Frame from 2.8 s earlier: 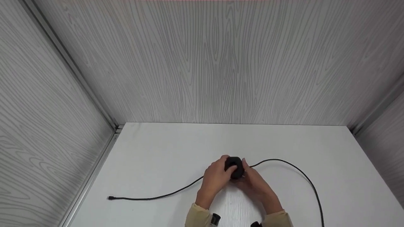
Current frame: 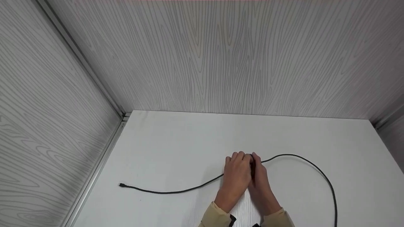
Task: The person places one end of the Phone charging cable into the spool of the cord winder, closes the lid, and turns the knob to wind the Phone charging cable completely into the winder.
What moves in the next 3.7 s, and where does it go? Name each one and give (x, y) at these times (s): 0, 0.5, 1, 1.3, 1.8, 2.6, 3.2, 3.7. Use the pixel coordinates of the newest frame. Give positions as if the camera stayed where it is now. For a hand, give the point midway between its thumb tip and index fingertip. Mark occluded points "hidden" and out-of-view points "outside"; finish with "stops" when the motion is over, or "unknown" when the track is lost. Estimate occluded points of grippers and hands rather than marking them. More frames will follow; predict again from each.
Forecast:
black cord winder: (251, 163) (249, 165) (249, 170) (249, 172) (248, 173) (248, 170) (248, 166) (247, 163)

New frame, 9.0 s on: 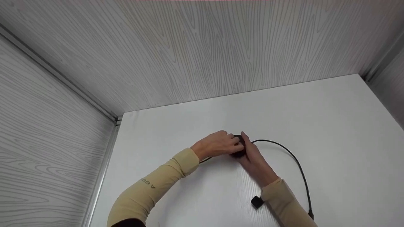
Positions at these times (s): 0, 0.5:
black cord winder: (239, 146) (245, 139)
black phone charging cable: (254, 141) (263, 137)

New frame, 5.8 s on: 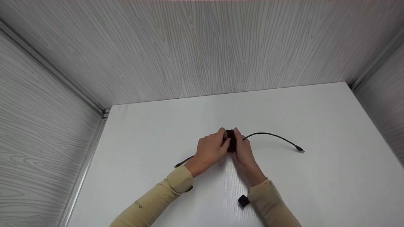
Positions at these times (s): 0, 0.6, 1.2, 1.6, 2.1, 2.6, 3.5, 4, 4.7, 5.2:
black cord winder: (230, 141) (234, 136) (234, 137) (232, 141) (235, 142) (236, 148) (237, 142) (237, 136) (237, 132) (237, 132)
black phone charging cable: (247, 136) (253, 135) (251, 137) (248, 136) (248, 134) (247, 134) (252, 132) (253, 133) stops
left hand: (225, 138) (230, 136) (229, 137) (226, 140) (227, 141) (229, 145) (231, 136) (230, 132) stops
right hand: (229, 128) (234, 128) (233, 129) (230, 131) (229, 132) (227, 136) (233, 129) (234, 126) stops

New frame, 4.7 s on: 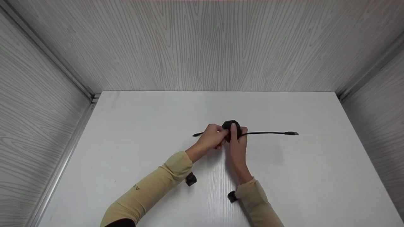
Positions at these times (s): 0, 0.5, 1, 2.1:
black cord winder: (230, 131) (230, 130) (229, 134) (233, 138)

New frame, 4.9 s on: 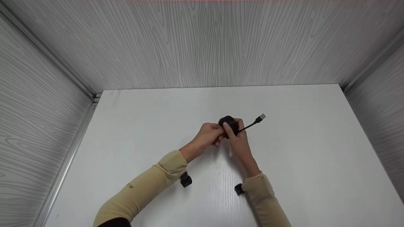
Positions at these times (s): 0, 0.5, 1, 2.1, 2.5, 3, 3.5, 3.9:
black cord winder: (229, 126) (230, 128) (229, 129) (226, 136) stops
black phone charging cable: (247, 127) (246, 126) (244, 127) (238, 127) (239, 124) (239, 122) (235, 121) (235, 121)
right hand: (223, 119) (223, 121) (222, 121) (217, 125) (220, 121) (223, 125) stops

